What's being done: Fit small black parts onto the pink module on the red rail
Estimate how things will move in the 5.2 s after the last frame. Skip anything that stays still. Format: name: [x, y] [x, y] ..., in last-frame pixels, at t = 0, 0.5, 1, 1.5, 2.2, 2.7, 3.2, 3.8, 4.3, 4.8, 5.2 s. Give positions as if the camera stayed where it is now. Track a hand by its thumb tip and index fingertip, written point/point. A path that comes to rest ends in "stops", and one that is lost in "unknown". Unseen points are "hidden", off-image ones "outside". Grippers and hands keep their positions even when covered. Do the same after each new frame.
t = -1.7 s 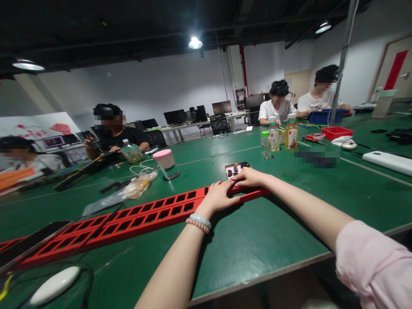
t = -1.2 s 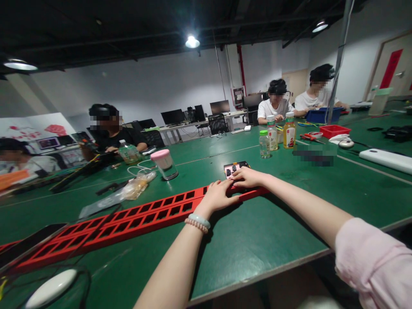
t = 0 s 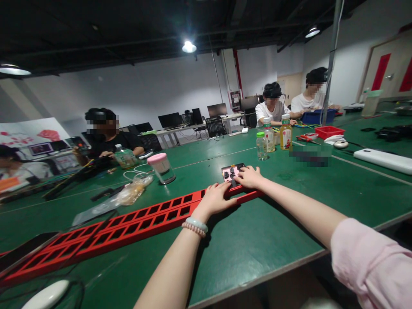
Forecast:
right hand: [234, 177]/[237, 177] [233, 179]/[236, 181] [233, 179]/[236, 180] [238, 176]/[232, 172] [240, 175]/[234, 175] [240, 178]/[235, 171] [238, 181]/[235, 171] [238, 185]/[234, 175] stops

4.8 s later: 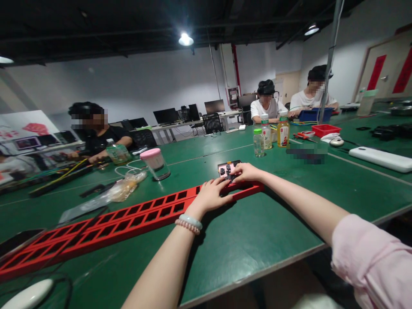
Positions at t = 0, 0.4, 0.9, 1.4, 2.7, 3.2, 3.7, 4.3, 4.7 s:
right hand: [234, 183]/[230, 177] [233, 183]/[232, 182] [235, 184]/[235, 184] [232, 181]/[234, 185] [239, 171]/[236, 172] [237, 170]/[235, 173] [237, 170]/[236, 174] [238, 170]/[231, 161] [237, 172]/[235, 164]

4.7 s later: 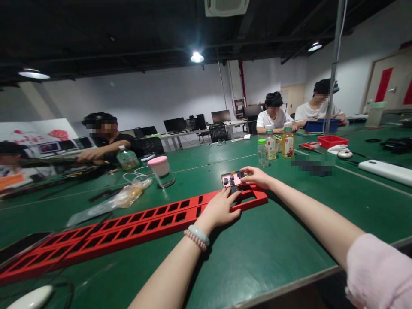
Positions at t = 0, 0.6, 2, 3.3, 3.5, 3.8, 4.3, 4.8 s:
right hand: [241, 181]/[240, 173] [240, 190]/[237, 183] [239, 191]/[237, 189] [241, 192]/[242, 191] [241, 192]/[244, 191] [240, 192]/[242, 191] [238, 192]/[235, 188] [238, 184]/[236, 181]

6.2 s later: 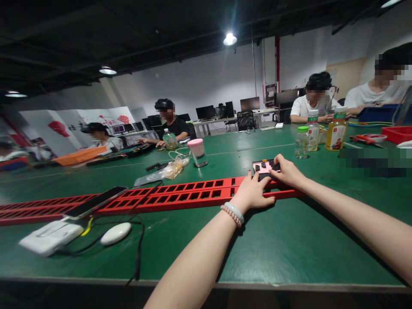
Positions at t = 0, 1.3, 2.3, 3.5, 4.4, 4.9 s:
left hand: [276, 200]/[271, 178] [260, 186]/[257, 187] [259, 186]/[256, 189] [265, 188]/[255, 189] [265, 190]/[256, 188] [265, 193]/[255, 191]
right hand: [271, 171]/[274, 166] [264, 193]/[262, 182] [262, 194]/[263, 189] [262, 196]/[264, 191] [261, 183]/[260, 185] [261, 167]/[258, 163]

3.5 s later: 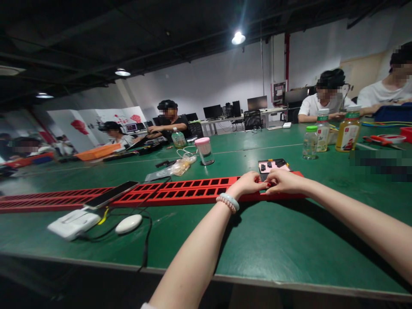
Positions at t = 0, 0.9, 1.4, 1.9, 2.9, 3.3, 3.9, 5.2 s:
small black plastic part: [263, 167] [263, 167] [263, 167] [264, 167] [266, 166] [267, 165] [268, 166] [270, 173]
right hand: [266, 194]/[269, 190] [266, 181]/[265, 184] [267, 165]/[263, 162] [265, 169]/[261, 167] [266, 170]/[265, 169] [265, 167]/[264, 163] [273, 169]/[273, 165] [271, 182]/[265, 173]

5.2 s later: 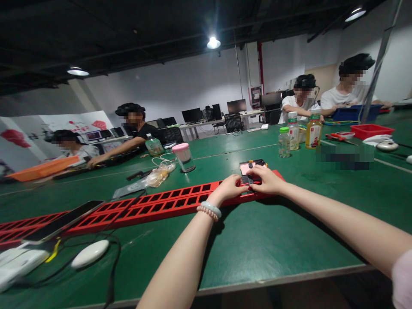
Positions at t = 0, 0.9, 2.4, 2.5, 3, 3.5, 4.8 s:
left hand: [250, 188]/[245, 188] [251, 184]/[246, 183] stops
right hand: [253, 186]/[247, 178] [256, 188]/[250, 179] [255, 185]/[253, 183] [255, 185]/[253, 184] [256, 186]/[253, 185] [255, 190]/[254, 188] [257, 166]/[253, 163]

